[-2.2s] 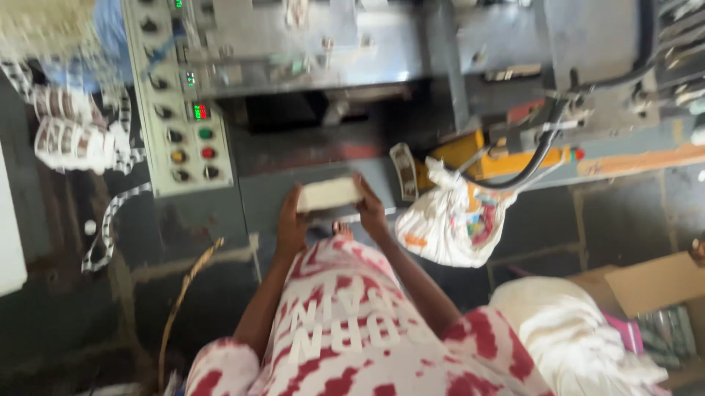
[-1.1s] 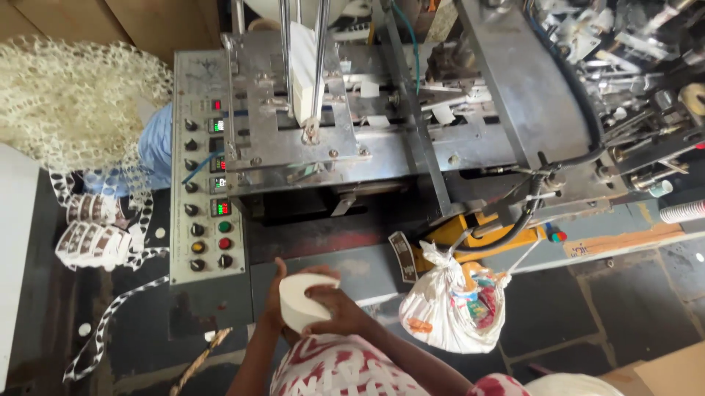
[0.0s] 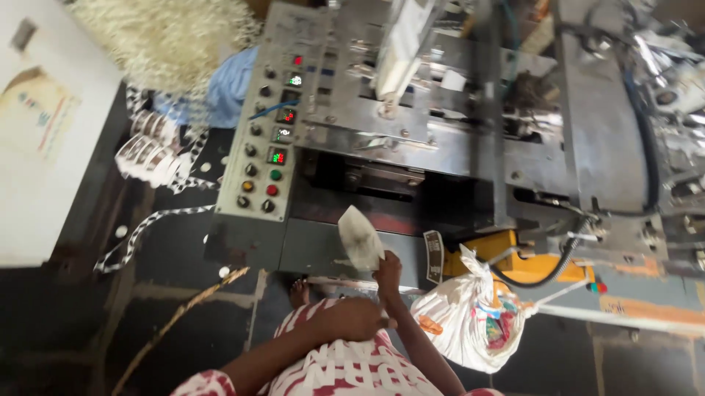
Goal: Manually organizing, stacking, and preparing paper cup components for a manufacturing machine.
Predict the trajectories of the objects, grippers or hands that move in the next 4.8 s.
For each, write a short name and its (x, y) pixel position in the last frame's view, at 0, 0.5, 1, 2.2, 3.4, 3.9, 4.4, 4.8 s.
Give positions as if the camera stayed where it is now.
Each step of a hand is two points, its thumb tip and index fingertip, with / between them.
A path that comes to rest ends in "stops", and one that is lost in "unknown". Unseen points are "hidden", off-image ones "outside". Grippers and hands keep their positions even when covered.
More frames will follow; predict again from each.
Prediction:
stack of white paper cup blanks: (360, 239) (356, 267) (361, 256) (356, 257) (411, 151) (405, 78) (396, 58) (403, 72)
left hand: (392, 312)/(377, 283) (338, 275)/(343, 249) (361, 256)/(355, 233) (349, 270)/(348, 244) (361, 178)/(365, 164) (415, 25)/(419, 61) (383, 25)/(380, 39) (387, 115)/(385, 122)
right hand: (364, 255)/(372, 259) (364, 278)/(372, 256) (367, 243)/(353, 236) (362, 269)/(366, 242) (396, 256)/(399, 247) (398, 255)/(401, 247) (398, 259)/(402, 250) (390, 256)/(393, 250)

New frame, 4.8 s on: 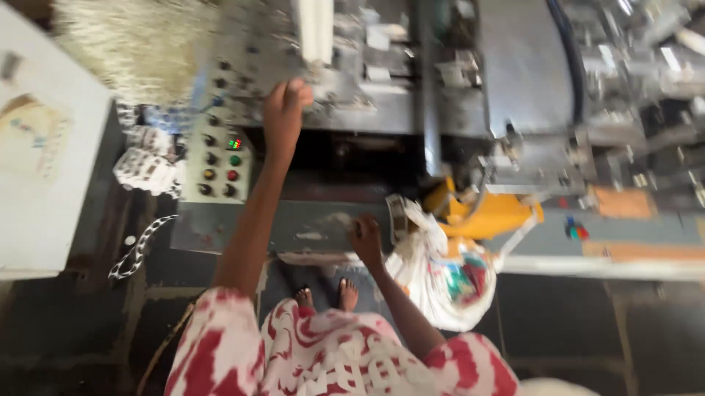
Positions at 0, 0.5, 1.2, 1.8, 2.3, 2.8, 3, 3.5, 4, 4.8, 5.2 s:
long stack of paper cups: hidden hidden hidden outside outside outside outside (532, 213) (532, 218) (538, 214) (543, 216)
short stack of paper cups: hidden hidden hidden hidden hidden hidden hidden hidden hidden (593, 213) (654, 223)
left hand: (301, 80)/(308, 89) (363, 290)/(369, 281) (511, 317)/(510, 308) (630, 267)/(625, 263) (667, 247)/(663, 236) outside outside (501, 228)/(505, 203) (515, 233)/(522, 209) (575, 227)/(579, 207) (581, 233)/(580, 200)
right hand: (349, 227)/(353, 221) (373, 323)/(361, 327) (548, 346)/(531, 339) outside unknown

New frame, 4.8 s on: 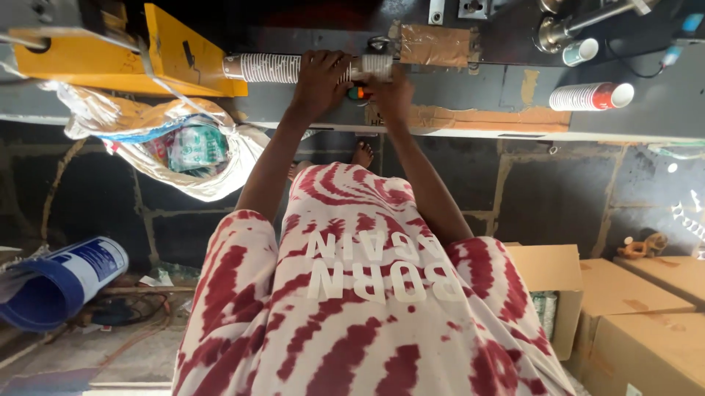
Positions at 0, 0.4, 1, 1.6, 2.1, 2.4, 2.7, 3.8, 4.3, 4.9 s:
long stack of paper cups: (300, 68) (294, 71) (286, 78) stops
short stack of paper cups: (377, 67) (447, 83) (438, 85) stops
clear plastic sleeve with green print: hidden hidden (199, 146) (195, 145) (78, 200) (90, 212) (158, 187) (279, 181) (320, 204) (320, 202)
left hand: (350, 87)/(351, 58) (348, 96)/(339, 47) (220, 157)/(204, 153) (209, 166)/(197, 152) (70, 228)/(67, 226) (36, 209)/(39, 212) (155, 181)/(139, 183) (278, 176)/(286, 171) (328, 204)/(329, 198) (303, 210)/(303, 199)
right hand: (371, 75)/(377, 76) (439, 99)/(447, 87) (366, 129)/(364, 125) (272, 153)/(268, 131) (212, 167)/(205, 163) (178, 167)/(188, 166) (168, 194)/(186, 193) (292, 191)/(287, 189) (341, 210)/(341, 197) (367, 236)/(388, 226)

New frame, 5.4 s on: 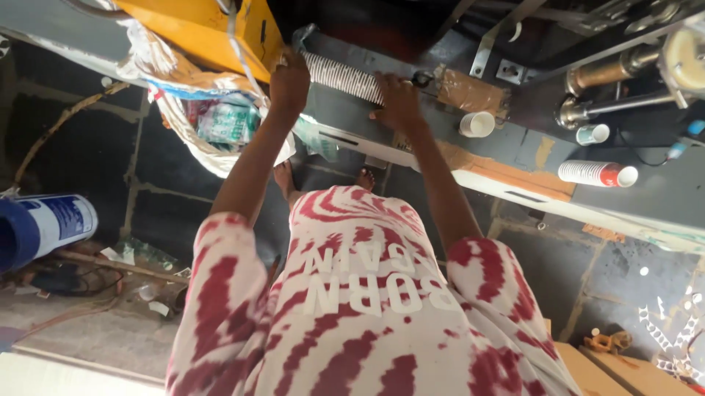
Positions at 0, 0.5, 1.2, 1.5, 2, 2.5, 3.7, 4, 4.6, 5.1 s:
long stack of paper cups: (342, 77) (376, 164) (354, 175) (384, 161) (394, 175) (386, 148) (397, 158) (428, 151) (386, 158) (381, 158)
clear plastic sleeve with green print: (306, 116) (350, 130) (330, 149) (382, 157) (416, 166) (391, 145) (388, 151) (389, 147) (383, 155) (378, 155)
left hand: (296, 69)/(292, 55) (348, 122)/(366, 93) (347, 189)/(361, 163) (384, 196)/(405, 167) (392, 185)/(401, 149) (380, 147)/(380, 140) (376, 142)/(382, 131) (374, 147)/(376, 137) (383, 155)/(387, 154) (381, 144)/(371, 120)
right hand: (368, 107)/(383, 68) (377, 123)/(374, 114) (376, 211)/(377, 170) (379, 163)/(386, 142) (430, 143)/(420, 157) (414, 150)/(417, 138) (395, 141)/(403, 130) (383, 150)/(389, 134) (395, 148)/(403, 135) (389, 151)/(399, 134)

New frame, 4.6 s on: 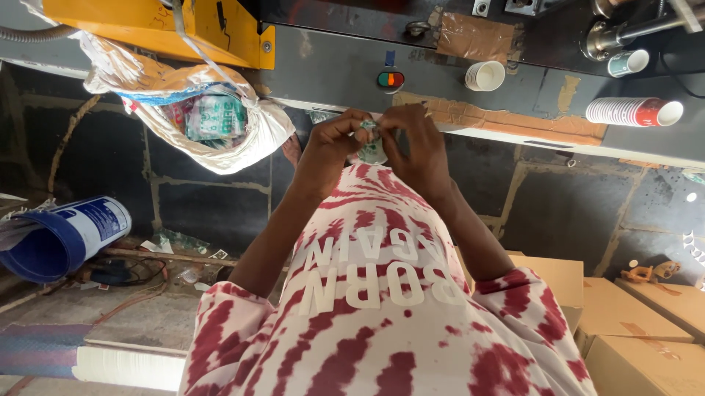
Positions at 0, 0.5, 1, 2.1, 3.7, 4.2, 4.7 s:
long stack of paper cups: (372, 148) (368, 146) (353, 143) (355, 175) hidden hidden hidden
short stack of paper cups: (485, 76) (485, 76) (485, 76) (485, 76) (415, 135) (392, 115) (363, 53)
clear plastic sleeve with green print: (370, 142) (367, 141) (354, 140) (367, 167) hidden hidden hidden
left hand: (371, 141)/(375, 139) (368, 127)/(355, 99) (352, 120)/(352, 108) (382, 166)/(387, 181) (414, 151)/(421, 118) (397, 134)/(398, 99) (369, 81)/(352, 22)
right hand: (383, 132)/(388, 119) (377, 135)/(384, 117) (365, 137)/(363, 123) (369, 188)/(440, 179) unknown

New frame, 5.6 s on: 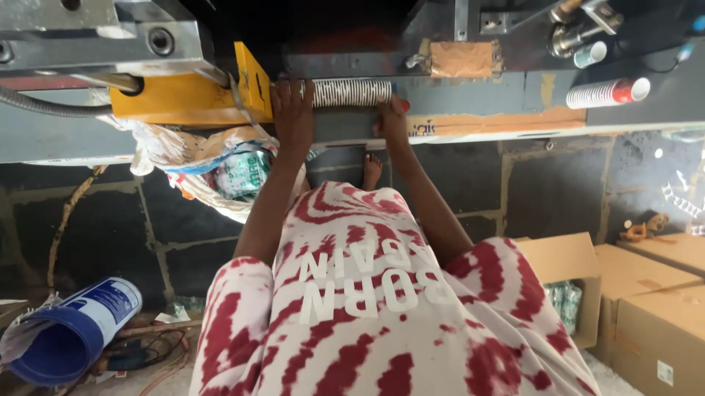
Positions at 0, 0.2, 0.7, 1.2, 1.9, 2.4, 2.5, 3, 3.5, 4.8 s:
long stack of paper cups: (336, 92) (341, 91) (341, 91) (341, 91) (341, 91) (341, 91) (341, 91) (341, 91) (341, 91) (339, 121)
clear plastic sleeve with green print: hidden hidden (242, 156) (187, 216) (328, 167) (384, 144) (387, 144) (373, 149) (374, 174) (313, 133)
left hand: (303, 100)/(304, 74) (312, 135)/(306, 117) (259, 168)/(251, 173) (226, 202)/(232, 206) (311, 177)/(312, 174) (377, 153)/(380, 145) (377, 149)/(378, 137) (358, 153)/(365, 145) (368, 161)/(371, 159) (299, 83)/(297, 72)
right hand: (379, 94)/(380, 100) (413, 92)/(410, 92) (376, 128)/(373, 129) (267, 195)/(273, 196) (349, 163)/(358, 167) (391, 155)/(388, 146) (398, 153)/(395, 146) (385, 142)/(385, 130) (381, 183)/(387, 171) (354, 144)/(364, 125)

